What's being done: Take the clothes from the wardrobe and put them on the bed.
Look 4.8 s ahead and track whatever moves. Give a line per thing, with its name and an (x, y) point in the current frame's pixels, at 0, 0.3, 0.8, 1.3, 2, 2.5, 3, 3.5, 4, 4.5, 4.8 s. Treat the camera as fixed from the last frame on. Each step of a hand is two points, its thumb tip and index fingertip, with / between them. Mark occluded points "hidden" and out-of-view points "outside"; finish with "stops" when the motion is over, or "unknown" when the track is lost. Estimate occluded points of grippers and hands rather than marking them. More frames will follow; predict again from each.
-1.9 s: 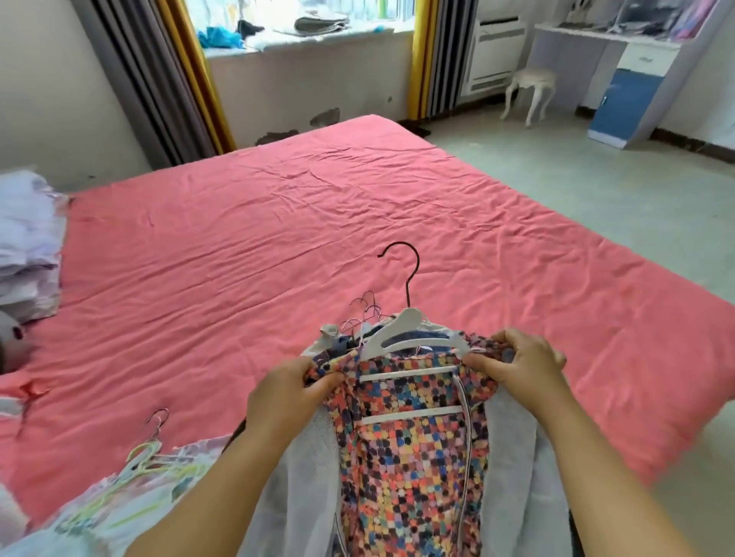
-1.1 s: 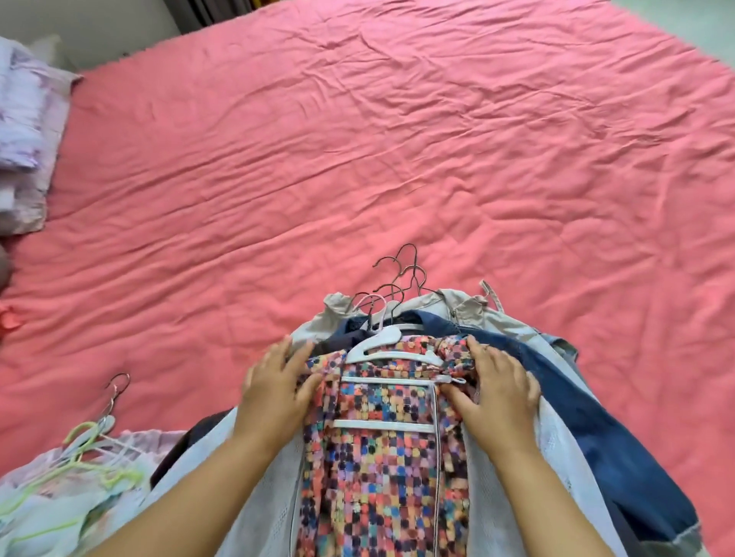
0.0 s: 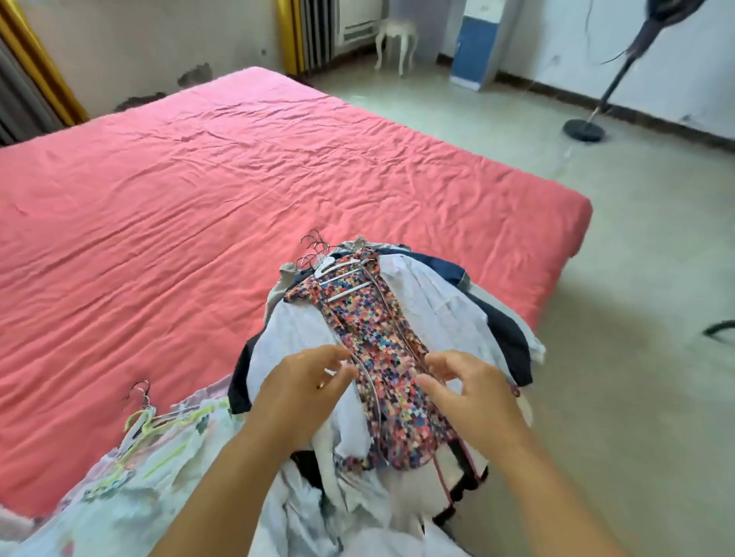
left hand: (353, 364)/(353, 353) (457, 497)/(456, 468) unknown
right hand: (414, 376)/(418, 356) (519, 545)/(523, 509) outside unknown

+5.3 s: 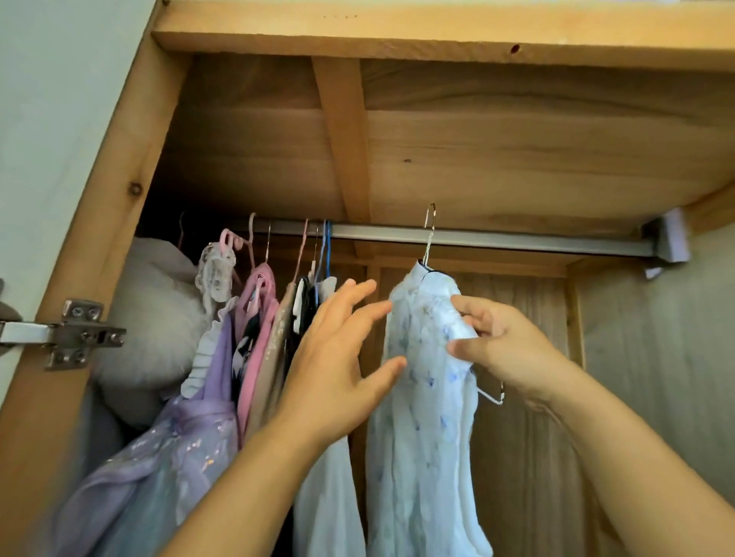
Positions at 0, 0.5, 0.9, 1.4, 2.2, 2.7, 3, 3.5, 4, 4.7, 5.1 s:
white and blue floral dress on a wire hanger: (425, 431) outside outside hidden hidden hidden hidden hidden hidden hidden hidden
left hand: (407, 359)/(400, 296) (471, 484)/(419, 387) outside unknown
right hand: (441, 349)/(430, 319) outside/(670, 507) unknown

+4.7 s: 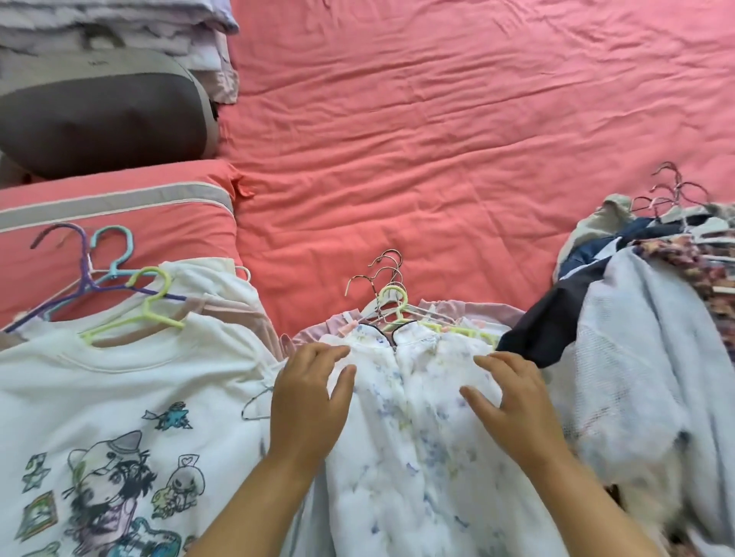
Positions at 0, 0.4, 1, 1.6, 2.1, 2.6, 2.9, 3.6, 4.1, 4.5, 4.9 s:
left hand: (349, 364)/(349, 352) outside unknown
right hand: (459, 387)/(474, 362) outside unknown

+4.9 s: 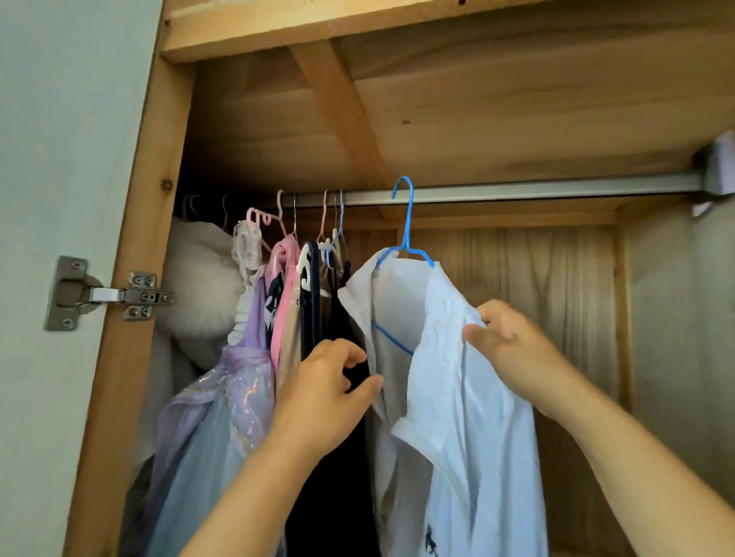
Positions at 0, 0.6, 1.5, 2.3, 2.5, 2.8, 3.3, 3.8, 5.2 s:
white collared shirt on a blue hanger: (459, 425) outside outside hidden hidden hidden hidden hidden hidden
left hand: (379, 375)/(367, 356) (389, 420)/(402, 346) unknown
right hand: (464, 325)/(473, 337) outside outside unknown

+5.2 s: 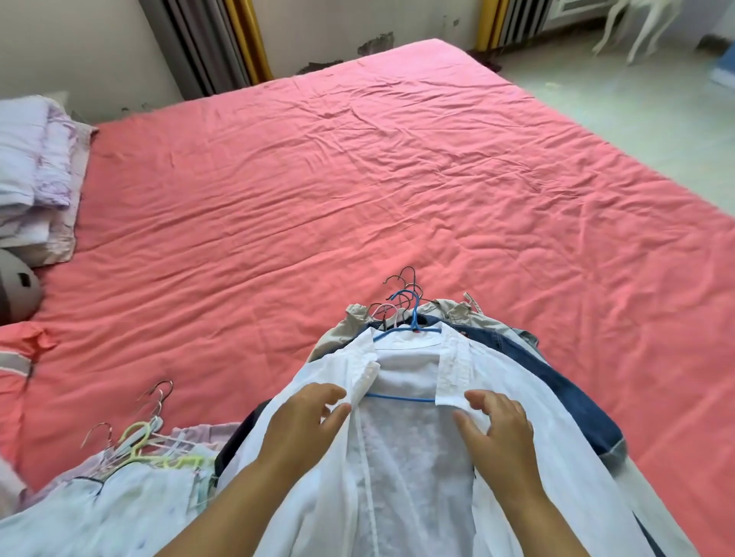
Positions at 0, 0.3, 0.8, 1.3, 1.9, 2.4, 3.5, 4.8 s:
left hand: (345, 402)/(347, 391) outside outside unknown
right hand: (456, 413)/(460, 398) outside unknown

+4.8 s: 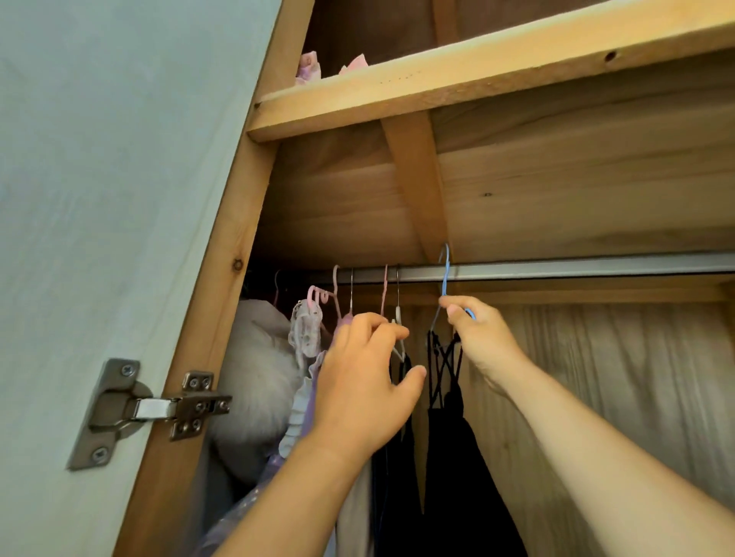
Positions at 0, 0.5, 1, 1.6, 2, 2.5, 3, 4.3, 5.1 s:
black strappy top on a light blue hanger: (465, 488) (458, 480) (512, 508) outside hidden hidden hidden hidden hidden
left hand: (428, 363)/(413, 324) (422, 363)/(409, 323) (475, 380)/(461, 352) outside/(565, 485) outside unknown
right hand: (449, 305)/(434, 301) (458, 306)/(435, 313) (499, 322)/(481, 320) unknown

